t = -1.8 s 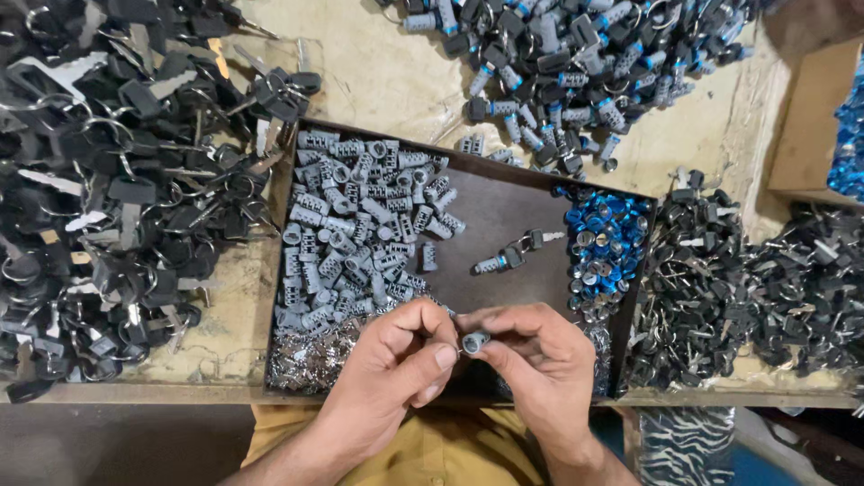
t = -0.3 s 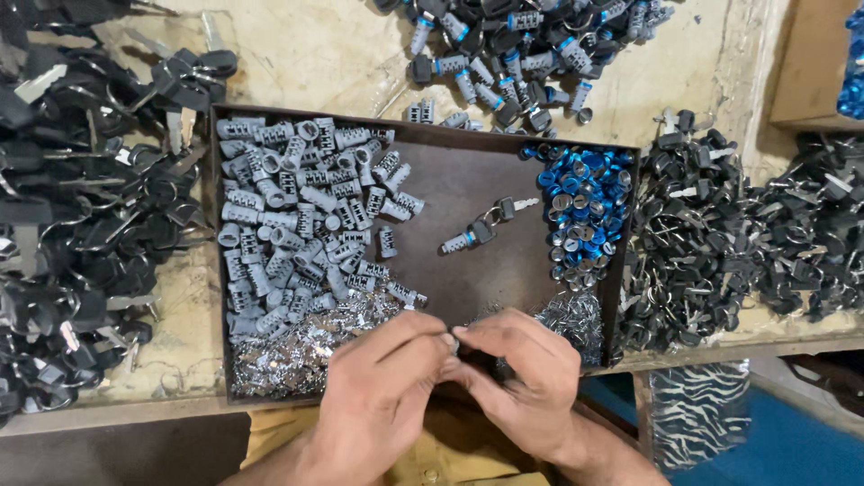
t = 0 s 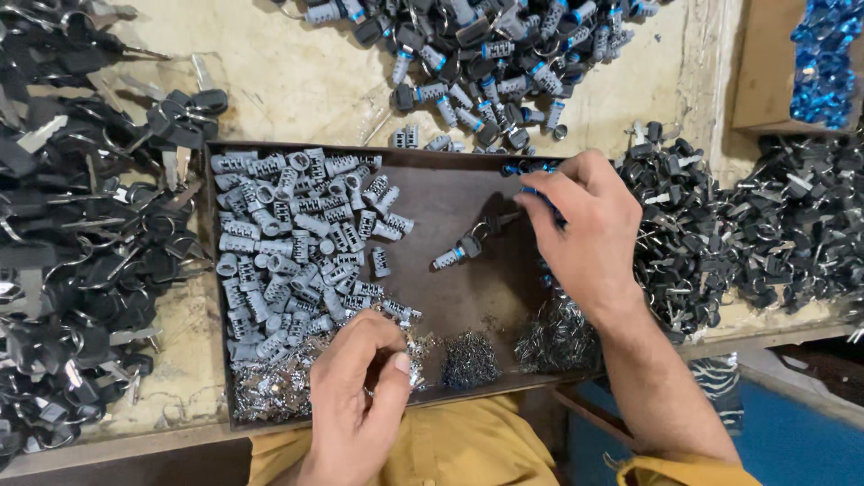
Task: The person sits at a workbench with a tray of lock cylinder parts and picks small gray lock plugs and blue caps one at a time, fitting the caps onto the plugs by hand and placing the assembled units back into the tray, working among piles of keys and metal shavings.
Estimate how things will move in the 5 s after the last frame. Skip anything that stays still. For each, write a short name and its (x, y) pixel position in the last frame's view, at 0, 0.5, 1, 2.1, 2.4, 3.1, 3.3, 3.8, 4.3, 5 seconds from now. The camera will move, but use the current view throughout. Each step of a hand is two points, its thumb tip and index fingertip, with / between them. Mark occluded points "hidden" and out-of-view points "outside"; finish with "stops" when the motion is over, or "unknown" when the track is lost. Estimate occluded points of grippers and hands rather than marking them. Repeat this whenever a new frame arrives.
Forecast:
gray lock plug: (452, 359) (455, 361) (458, 362) (422, 348) (413, 345) (422, 370) (424, 378) (431, 398) (420, 411) hidden
blue metal cap: hidden (522, 195) (485, 328) (435, 339) (422, 342) (444, 389) (443, 391) (442, 397) (429, 409) hidden
black keys on a ring with a capped lock plug: (474, 243) (474, 243) (474, 243) (474, 243) (473, 243) (475, 398) (479, 404) (470, 396) (458, 412) hidden
left hand: (401, 358)/(399, 352) (415, 357)/(411, 349) (459, 369)/(450, 364) (463, 369)/(466, 348) (419, 347)/(425, 333) (422, 386)/(449, 367) (427, 408)/(458, 389) (416, 395)/(444, 375) (429, 410)/(430, 400) (378, 407)/(363, 367)
right hand: (521, 197)/(527, 178) (525, 207)/(524, 185) (495, 339)/(487, 315) (456, 380)/(465, 346) (499, 245)/(492, 211) (490, 405)/(486, 383) (485, 410)/(497, 387) (474, 397)/(485, 377) (459, 415)/(484, 405) (606, 323)/(633, 289)

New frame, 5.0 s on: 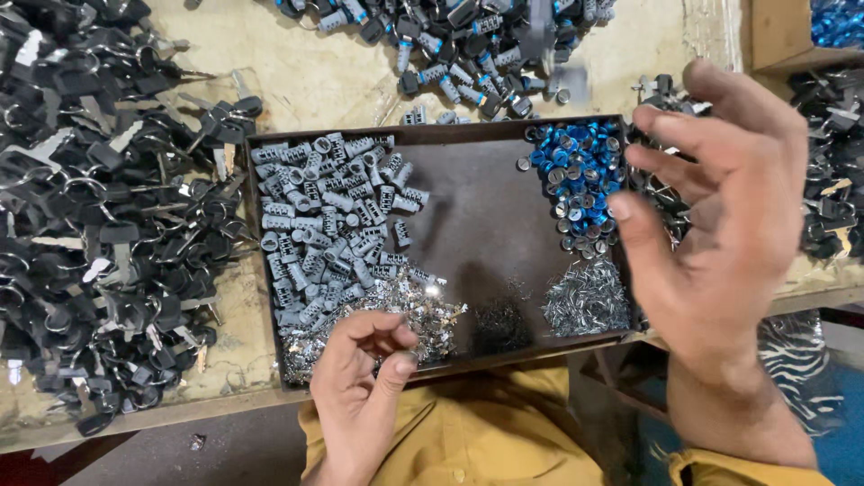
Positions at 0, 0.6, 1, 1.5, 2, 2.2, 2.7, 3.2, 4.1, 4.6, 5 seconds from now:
small metal shutter plate: hidden hidden (439, 325) (453, 322) (472, 311) (484, 328) hidden hidden (510, 336) hidden hidden
left hand: (411, 352)/(394, 316) (400, 342)/(402, 334) (435, 337)/(425, 323) (446, 332)/(438, 324) (416, 326)/(415, 319) (414, 344)/(412, 319) (483, 367)/(474, 367) (466, 344)/(461, 347) (501, 336)/(491, 340) (476, 330)/(469, 330) (434, 329)/(431, 329)
right hand: (607, 221)/(627, 178) (445, 287)/(445, 276) (466, 294)/(455, 263) (466, 321)/(458, 288) (485, 312)/(486, 303) (501, 339)/(496, 328) (509, 367)/(519, 327) (530, 263)/(525, 246) (523, 337)/(521, 332) (556, 305)/(556, 280) (612, 303)/(610, 291)

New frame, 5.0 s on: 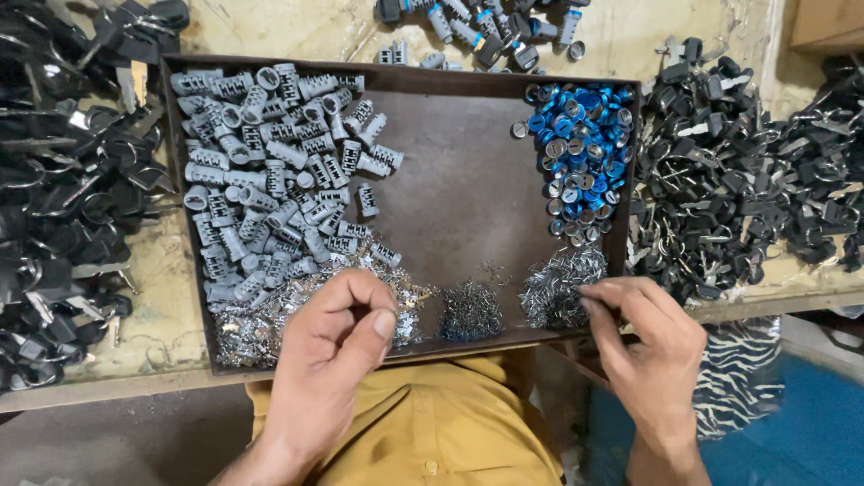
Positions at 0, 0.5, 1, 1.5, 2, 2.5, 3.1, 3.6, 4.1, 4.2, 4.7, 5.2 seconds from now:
gray lock plug: hidden hidden hidden hidden hidden hidden hidden hidden (429, 253) (427, 299) (463, 322) (455, 337)
small metal shutter plate: hidden hidden hidden hidden (476, 336) (502, 333) (431, 310) (366, 290) (395, 291) (400, 291) (440, 318) hidden
left hand: (390, 320)/(387, 319) (434, 346)/(427, 347) (436, 356)/(429, 356) (479, 346)/(472, 353) (466, 334)/(465, 341) (495, 334)/(491, 337) (573, 315)/(565, 323) (362, 294)/(359, 300) (380, 326)/(372, 329) (399, 318)/(387, 325) (436, 325)/(423, 332) (445, 345)/(416, 346)
right hand: (593, 301)/(593, 288) (577, 316)/(578, 292) (604, 304)/(603, 292) (525, 350)/(530, 341) (487, 336)/(501, 329) (508, 338)/(524, 329) (596, 323)/(615, 309) (489, 261)/(496, 238) (427, 274)/(413, 240) (428, 311)/(431, 278) (468, 327)/(463, 302) (464, 339)/(458, 321)

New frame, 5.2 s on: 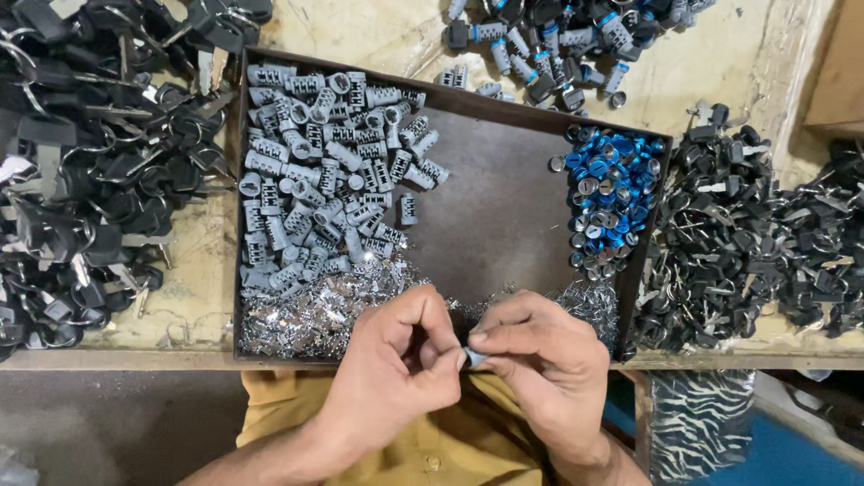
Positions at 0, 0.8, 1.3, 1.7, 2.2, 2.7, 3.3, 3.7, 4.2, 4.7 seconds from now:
gray lock plug: (477, 356) (432, 334) (463, 337) (465, 349) (448, 333) (434, 319) (449, 328) (443, 350) (446, 344) (446, 355)
blue metal cap: hidden hidden (476, 338) (477, 346) (457, 334) (438, 322) (453, 326) (449, 346) (456, 344) (447, 360)
pair of black keys on a ring: hidden hidden hidden hidden hidden (677, 208) (504, 333) (485, 361) (473, 351) (513, 343)
left hand: (465, 363)/(438, 360) (426, 335)/(421, 326) (458, 347)/(453, 335) (467, 364)/(464, 354) (481, 364)/(487, 309) (444, 330)/(452, 308) (461, 335)/(462, 318) (442, 357)/(463, 328) (456, 348)/(458, 324) (445, 347)/(456, 353)
right hand: (484, 359)/(482, 342) (526, 245)/(535, 221) (490, 329)/(476, 318) (485, 363)/(484, 335) (471, 367)/(501, 344) (688, 215)/(703, 180) (524, 357)/(525, 335) (491, 373)/(505, 353) (472, 341)/(447, 295) (445, 377)/(462, 338)

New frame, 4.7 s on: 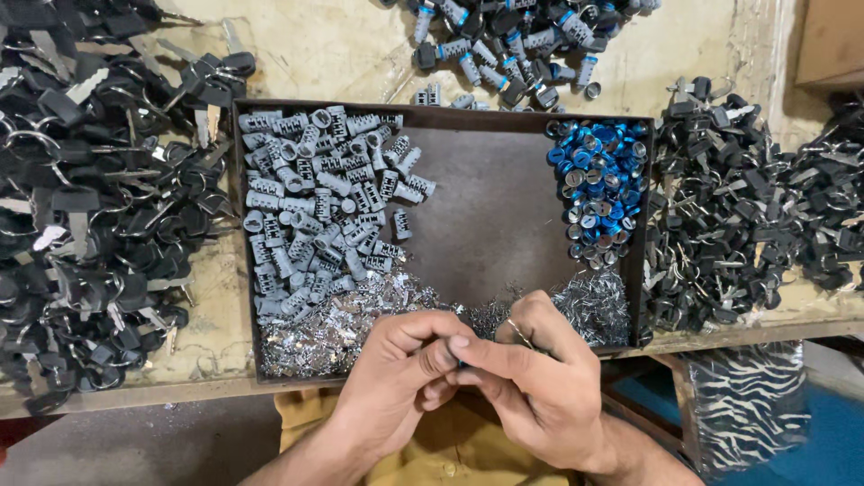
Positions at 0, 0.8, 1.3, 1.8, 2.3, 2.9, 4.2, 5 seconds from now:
gray lock plug: (456, 357) (458, 374) (476, 208) (499, 207) stops
blue metal cap: (460, 362) (468, 374) (484, 283) (501, 194) stops
pair of black keys on a ring: (520, 337) (487, 386) (505, 214) (508, 171) stops
small metal shutter plate: hidden hidden hidden hidden (422, 357) (483, 413) hidden hidden
left hand: (453, 348)/(467, 354) (449, 371)/(453, 353) (419, 341)/(379, 288) (361, 344)/(356, 332) (419, 377)/(409, 354) (471, 418)/(473, 410) (413, 378)/(406, 384) (416, 371)/(409, 375)
right hand: (456, 377)/(464, 337) (489, 371)/(468, 324) (471, 227)/(468, 189) (421, 319)/(404, 305) (452, 357)/(446, 338) (476, 419)/(485, 402) (475, 326)/(455, 316) (450, 319)/(448, 308)

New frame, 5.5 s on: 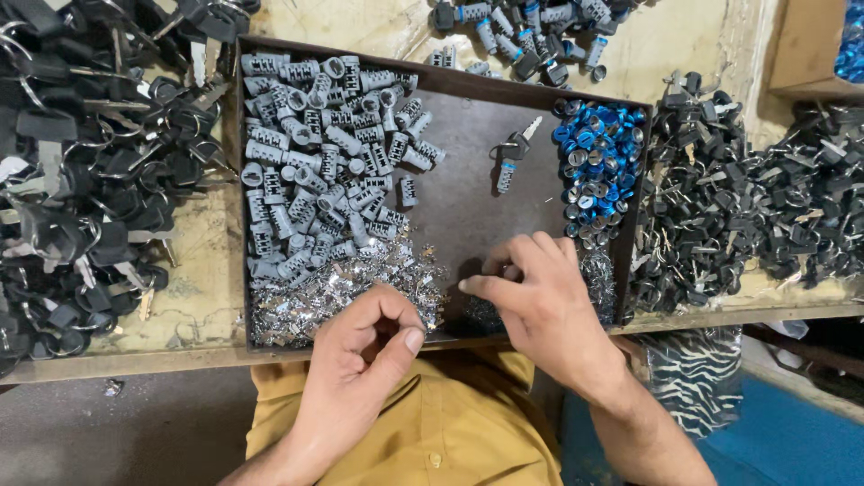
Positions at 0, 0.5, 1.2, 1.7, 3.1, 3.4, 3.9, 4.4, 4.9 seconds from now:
small metal shutter plate: hidden hidden (475, 312) (496, 314) hidden hidden hidden hidden hidden
left hand: (417, 336)/(411, 340) (412, 332)/(407, 335) (466, 313)/(465, 317) (481, 316)/(481, 323) (461, 312)/(458, 316) (468, 315)/(463, 319) (470, 313)/(464, 319) (469, 312)/(464, 318) (473, 299)/(471, 308)
right hand: (499, 293)/(467, 285) (520, 268)/(519, 252) (504, 301)/(504, 293) (501, 313)/(515, 305) (560, 214)/(573, 207) (549, 204)/(556, 200) (564, 212)/(566, 200) (560, 212)/(560, 201) (508, 293)/(521, 284)

